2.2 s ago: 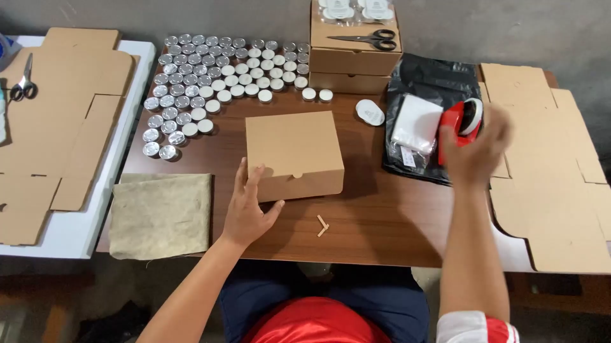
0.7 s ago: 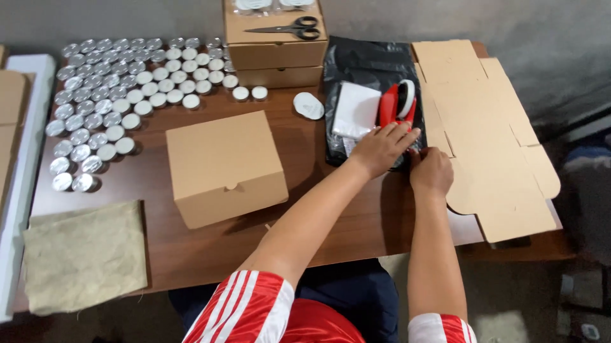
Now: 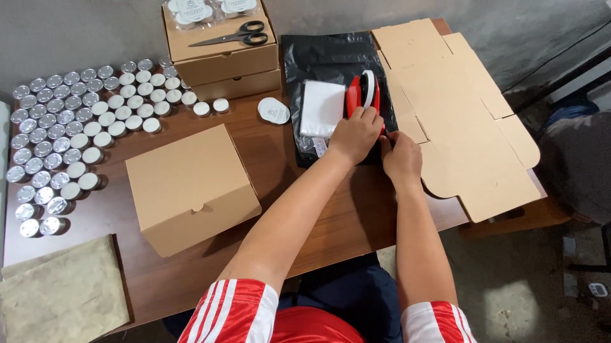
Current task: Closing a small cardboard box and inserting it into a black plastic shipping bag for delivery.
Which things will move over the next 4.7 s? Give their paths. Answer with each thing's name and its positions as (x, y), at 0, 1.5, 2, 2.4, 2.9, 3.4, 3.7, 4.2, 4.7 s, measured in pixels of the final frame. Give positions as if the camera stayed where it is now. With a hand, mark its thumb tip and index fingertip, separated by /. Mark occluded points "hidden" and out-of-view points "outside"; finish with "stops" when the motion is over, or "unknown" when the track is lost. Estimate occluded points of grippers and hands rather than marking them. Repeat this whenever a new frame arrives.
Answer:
black plastic shipping bag: (334, 76) (439, 92) (374, 182) (306, 277) (211, 292) (215, 305) (212, 302) (217, 316) (212, 312)
red tape dispenser: (363, 97) (336, 84) (337, 101) (212, 180) stops
left hand: (370, 137)/(374, 124) (350, 118)/(357, 107) (328, 132)/(331, 94) (223, 278)/(215, 268) (172, 276)/(161, 290) (183, 289)/(181, 285) (191, 275)/(183, 282) (206, 292)/(196, 290) (186, 281)/(187, 281)
right hand: (381, 139)/(388, 141) (493, 84)/(502, 94) unknown

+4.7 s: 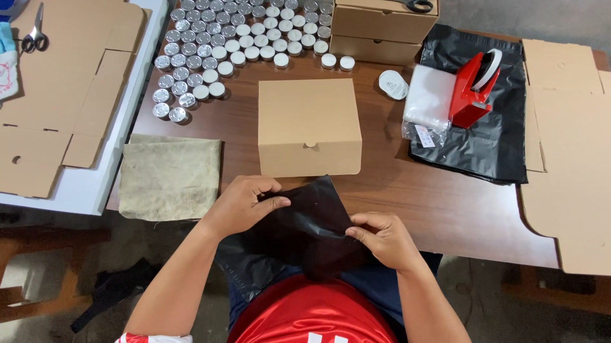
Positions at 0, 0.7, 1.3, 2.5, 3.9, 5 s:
black plastic shipping bag: (294, 236) (302, 248) (314, 249) (269, 213) (343, 214) (345, 201)
left hand: (288, 200)/(285, 201) (318, 211)/(323, 208) (332, 246)/(323, 229) (326, 233)/(312, 237) (276, 240)/(227, 221) (268, 228)/(271, 238)
right hand: (344, 230)/(347, 229) (327, 238)/(346, 238) (350, 224)/(351, 244) (321, 237)/(330, 237) (443, 195)/(445, 197) (440, 197)/(447, 190)

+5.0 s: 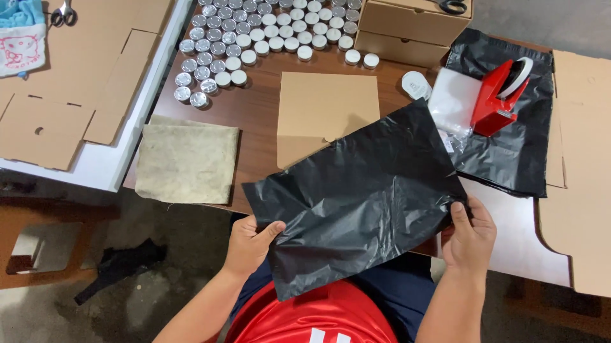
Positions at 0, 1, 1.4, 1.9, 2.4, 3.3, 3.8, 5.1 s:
black plastic shipping bag: (358, 200) (389, 178) (385, 174) (396, 174) (390, 168) (397, 169) (409, 192) (232, 77)
left hand: (279, 220)/(281, 230) (307, 218)/(309, 203) (298, 200)/(273, 220) (305, 210)/(303, 214) (299, 204)/(304, 199) (317, 206)/(312, 183) (353, 181)/(360, 187) (292, 161)/(292, 97)
right hand: (455, 204)/(462, 198) (488, 203)/(493, 199) (483, 203)/(487, 200) (497, 209)/(502, 205) (492, 204)/(516, 199) (341, 224)/(344, 223) (397, 249)/(394, 254) (344, 156)/(357, 118)

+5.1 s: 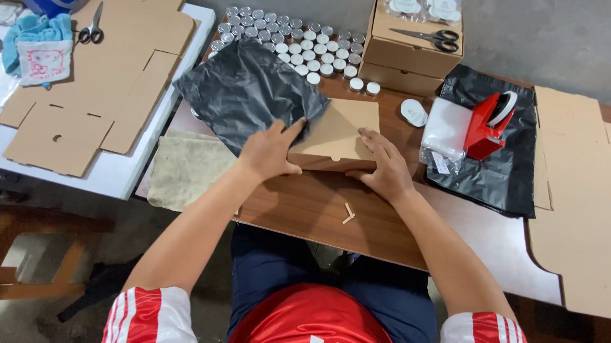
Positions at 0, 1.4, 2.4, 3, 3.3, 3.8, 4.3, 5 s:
small brown cardboard box: (334, 135) (337, 138) (390, 194) (372, 194) (373, 195) (376, 191) (389, 189) (422, 209)
black plastic shipping bag: (250, 95) (255, 100) (284, 119) (284, 127) (288, 128) (289, 127) (286, 133) (287, 132)
left hand: (300, 174)/(304, 116) (299, 172)/(305, 129) (326, 219)/(322, 139) (329, 222)/(340, 156) (326, 218)/(341, 158) (328, 214)/(333, 154) (319, 193)/(319, 147) (324, 172)/(315, 176)
right hand: (348, 172)/(362, 137) (353, 149)/(373, 132) (423, 213)/(444, 183) (383, 258)/(419, 184) (385, 251)/(422, 178) (388, 246)/(421, 195) (406, 243)/(443, 183) (451, 267)/(476, 214)

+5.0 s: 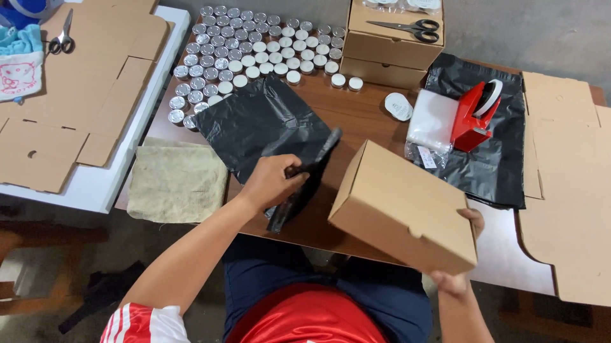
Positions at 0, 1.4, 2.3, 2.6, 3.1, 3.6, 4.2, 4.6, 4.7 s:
small brown cardboard box: (404, 210) (319, 236) (301, 246) (300, 248) (300, 248) (303, 251) (299, 258) stops
black plastic shipping bag: (265, 135) (291, 134) (273, 133) (273, 136) (284, 138) (291, 139) (298, 145) (302, 152) (294, 157)
left hand: (306, 174)/(298, 179) (337, 198)/(346, 171) (335, 191)/(335, 189) (333, 192)/(334, 189) (275, 199)/(288, 190) (264, 211)/(268, 202) (259, 210)/(258, 213) (260, 226)/(248, 228) (266, 232)/(251, 217)
right hand: (436, 268)/(460, 212) (347, 280)/(374, 211) (344, 224)/(366, 172) (338, 193)/(333, 182) (355, 186)/(350, 184) (368, 191)/(360, 186) (370, 209)/(366, 205) (365, 225)/(363, 227) (361, 223)/(360, 225)

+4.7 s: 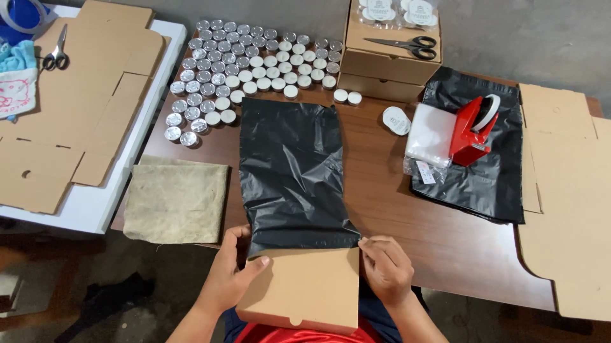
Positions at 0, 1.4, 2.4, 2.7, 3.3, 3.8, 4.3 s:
small brown cardboard box: (300, 283) (295, 290) (298, 296) (299, 294) (301, 297) (314, 277) (318, 259)
black plastic shipping bag: (294, 176) (284, 184) (287, 183) (274, 177) (287, 181) (264, 166) (266, 164)
left hand: (266, 254)/(251, 238) (253, 276)/(243, 239) (253, 281)/(255, 242) (252, 284)/(251, 244) (253, 287)/(253, 251) (266, 268)/(260, 240) (268, 255)/(267, 240)
right hand: (363, 243)/(362, 246) (351, 252)/(354, 247) (344, 226)/(353, 218) (343, 224)/(349, 218) (358, 236)/(357, 235) (350, 298)/(366, 217) (342, 302)/(355, 256)

